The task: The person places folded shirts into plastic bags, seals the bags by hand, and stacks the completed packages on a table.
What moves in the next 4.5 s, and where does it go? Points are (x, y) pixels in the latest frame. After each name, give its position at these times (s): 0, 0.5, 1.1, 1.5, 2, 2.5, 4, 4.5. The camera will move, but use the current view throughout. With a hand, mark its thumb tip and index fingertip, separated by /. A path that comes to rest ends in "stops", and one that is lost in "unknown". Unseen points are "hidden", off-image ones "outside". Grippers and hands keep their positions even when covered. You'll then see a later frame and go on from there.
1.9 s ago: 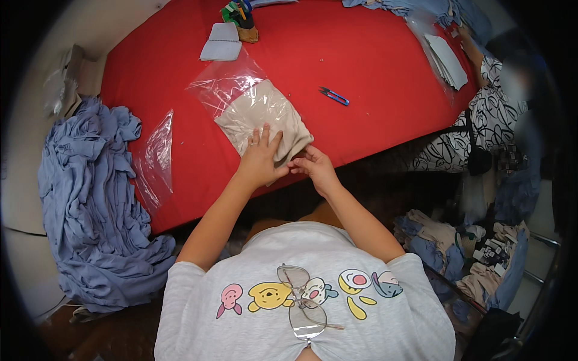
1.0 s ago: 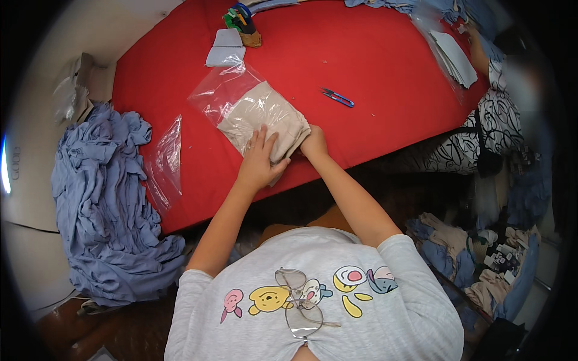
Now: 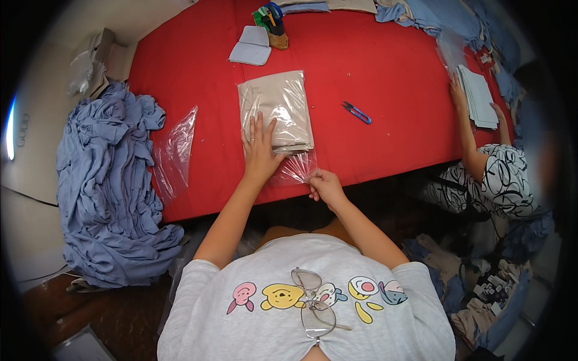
folded beige shirt: (275, 114) (295, 118) (296, 131) (300, 139) (300, 143) stops
clear plastic bag: (277, 125) (296, 126) (298, 141) (303, 147) stops
left hand: (291, 155)/(276, 119) (284, 161)/(281, 156) (277, 146)/(278, 138) (304, 118)/(300, 97) (305, 134)/(301, 109) (277, 176)/(280, 156) (295, 194)/(282, 151) (291, 197)/(282, 154)
right hand: (308, 176)/(307, 178) (293, 180)/(288, 165) (266, 144)/(265, 118) (283, 154)/(281, 136) (321, 191)/(317, 174) (306, 177)/(306, 175) (299, 177)/(296, 169) (310, 185)/(307, 184)

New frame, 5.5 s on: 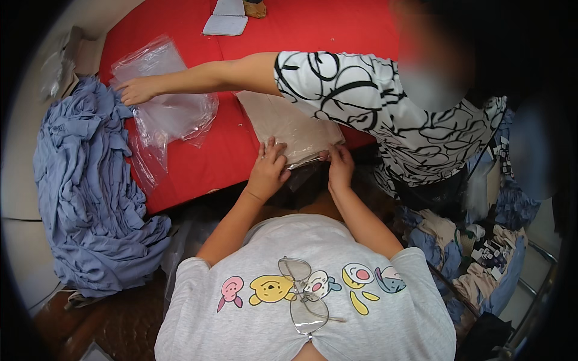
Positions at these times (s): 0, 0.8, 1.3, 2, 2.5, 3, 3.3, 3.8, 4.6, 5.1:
folded beige shirt: (291, 126) (290, 113) (288, 89) stops
clear plastic bag: (293, 131) (293, 120) (289, 101) stops
left hand: (286, 170)/(284, 162) (305, 162)/(308, 140) (294, 138)/(290, 129) (286, 84)/(289, 61) (289, 126)/(294, 100) (311, 139)/(322, 118) (312, 139)/(324, 121) (314, 136)/(324, 114) (301, 136)/(310, 109) unknown
right hand: (330, 145)/(328, 147) (321, 172)/(318, 173) (324, 173)/(323, 179) (291, 75)/(296, 55) (294, 117)/(294, 90) (328, 154)/(329, 147) (327, 159)/(329, 155) (315, 174)/(322, 160) (291, 160)/(292, 153) (292, 181)/(290, 172)

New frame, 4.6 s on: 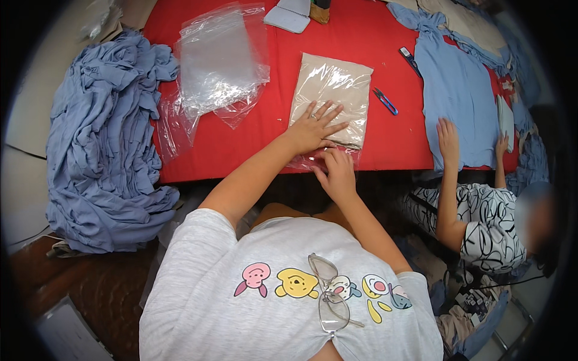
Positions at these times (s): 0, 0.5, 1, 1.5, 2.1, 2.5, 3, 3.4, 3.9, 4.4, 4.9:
folded beige shirt: (331, 100) (331, 102) (331, 103) (322, 122) (321, 126) (322, 129) (322, 129) (320, 125) (319, 125) (315, 131) (323, 98)
clear plastic bag: (330, 110) (329, 113) (329, 116) (326, 133) (322, 133) (322, 129) (322, 129) (320, 125) (319, 125) (315, 131) (323, 98)
right hand: (319, 166)/(321, 160) (314, 187)/(314, 177) (300, 187)/(298, 181) (388, 174)/(379, 154) (361, 177)/(349, 164) (360, 148)/(353, 153) (337, 138)/(345, 118) (328, 128)/(333, 103) (335, 117)/(342, 95) (331, 101)/(336, 96) (374, 152)/(367, 146)

